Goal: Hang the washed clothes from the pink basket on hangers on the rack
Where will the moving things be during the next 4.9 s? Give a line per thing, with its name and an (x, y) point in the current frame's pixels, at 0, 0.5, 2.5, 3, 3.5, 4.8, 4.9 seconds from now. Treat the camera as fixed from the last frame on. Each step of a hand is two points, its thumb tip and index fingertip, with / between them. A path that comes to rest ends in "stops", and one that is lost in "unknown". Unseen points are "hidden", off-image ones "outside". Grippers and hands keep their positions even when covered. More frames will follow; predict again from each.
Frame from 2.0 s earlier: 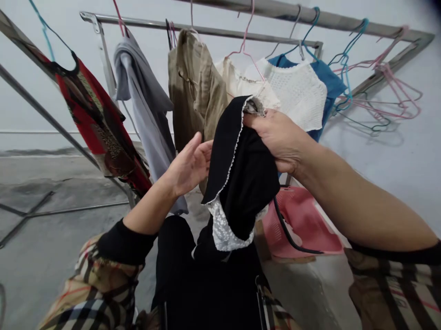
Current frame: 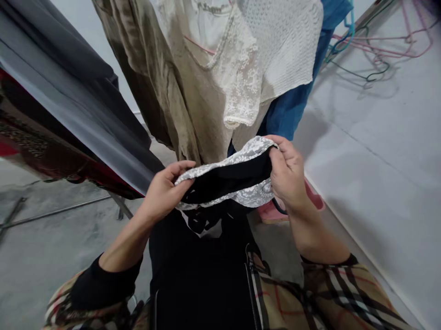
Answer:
black top with white lace collar: (227, 182) (236, 180) hidden (202, 191) (209, 191) (224, 197) (220, 198)
light turquoise hanger: hidden hidden outside (384, 98) (290, 215) (269, 168) (260, 167)
left hand: (196, 177)/(195, 163) (207, 182)/(207, 182) unknown
right hand: (272, 146)/(261, 140) (271, 147)/(259, 139) (388, 6)/(368, 14) (338, 163)/(337, 161) (286, 214)/(275, 215) (257, 191)/(260, 188) (245, 197)/(250, 197)

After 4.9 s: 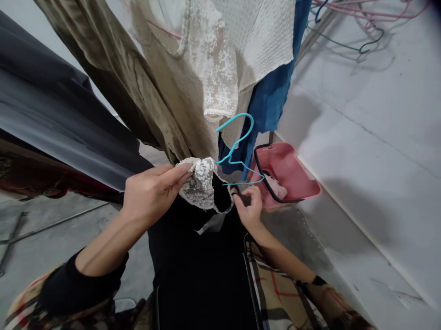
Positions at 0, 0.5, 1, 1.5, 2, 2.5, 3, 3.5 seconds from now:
black top with white lace collar: (208, 197) (206, 193) (216, 195) (215, 198) (273, 198) (352, 180) (319, 44) (277, 53)
light turquoise hanger: (231, 167) (200, 168) (208, 173) (208, 170) (297, 153) (440, 83) outside outside
left hand: (187, 174)/(191, 166) (159, 171)/(161, 166) (165, 178)/(167, 173) (162, 175)/(166, 173) (198, 156)/(201, 152) (214, 179)/(219, 172) (208, 182)/(214, 177) (207, 178)/(212, 176)
right hand: (235, 193)/(241, 192) (248, 177)/(245, 175) (254, 182)/(249, 176) (255, 174)/(247, 171) (361, 165)/(337, 168) outside outside outside

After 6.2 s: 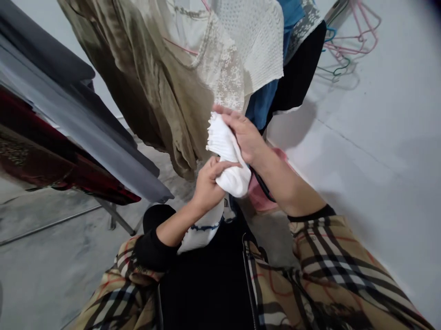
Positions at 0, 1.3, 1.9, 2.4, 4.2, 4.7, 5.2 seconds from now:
white top with blue trim: (226, 165) (249, 173) (225, 190) (217, 175) hidden (210, 193) (224, 193)
blue hanger: outside outside outside outside (267, 188) (247, 186) (252, 175)
left hand: (233, 173)/(239, 165) (205, 163)/(207, 163) (226, 169)/(228, 176) (213, 160)/(215, 169) unknown

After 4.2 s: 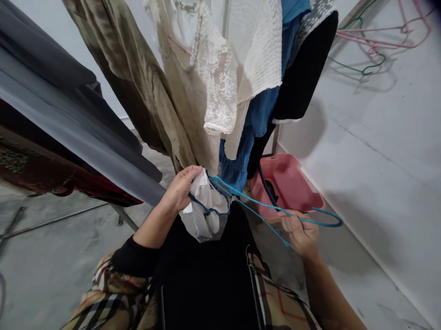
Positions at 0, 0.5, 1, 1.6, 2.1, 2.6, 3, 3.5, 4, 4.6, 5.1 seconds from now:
white top with blue trim: hidden (207, 212) (223, 211) (211, 210) (209, 204) (211, 197) (211, 200) (211, 197) (228, 206) (238, 192) (233, 209)
blue hanger: (272, 213) (248, 209) (255, 196) (262, 179) (227, 174) (215, 160) (214, 162) (207, 161) (223, 163) (259, 149) (248, 154)
right hand: (288, 217)/(273, 215) (264, 209)/(255, 213) (263, 190)/(255, 195) (226, 213)/(222, 203) (254, 197)/(254, 193) (273, 184)/(273, 184) (272, 182)/(274, 183) (270, 205)/(264, 197) (288, 185)/(282, 191) (327, 184)/(318, 188) (322, 181)/(311, 188)

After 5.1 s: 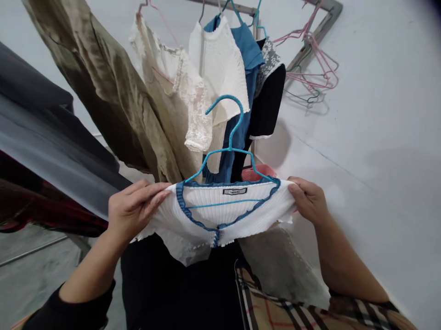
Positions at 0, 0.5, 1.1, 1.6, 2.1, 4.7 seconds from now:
blue hanger: (229, 167) (224, 175) (230, 165) (234, 166) (223, 182) hidden
left hand: (165, 194)/(171, 186) (166, 195)/(171, 192) (168, 193)/(167, 182) (160, 188)/(163, 187) (159, 189)/(166, 184) (169, 255)/(177, 247)
right hand: (289, 185)/(283, 192) (277, 194)/(270, 180) (287, 186)/(283, 188) (292, 189)/(290, 192) (281, 195)/(280, 201) (211, 245)/(209, 242)

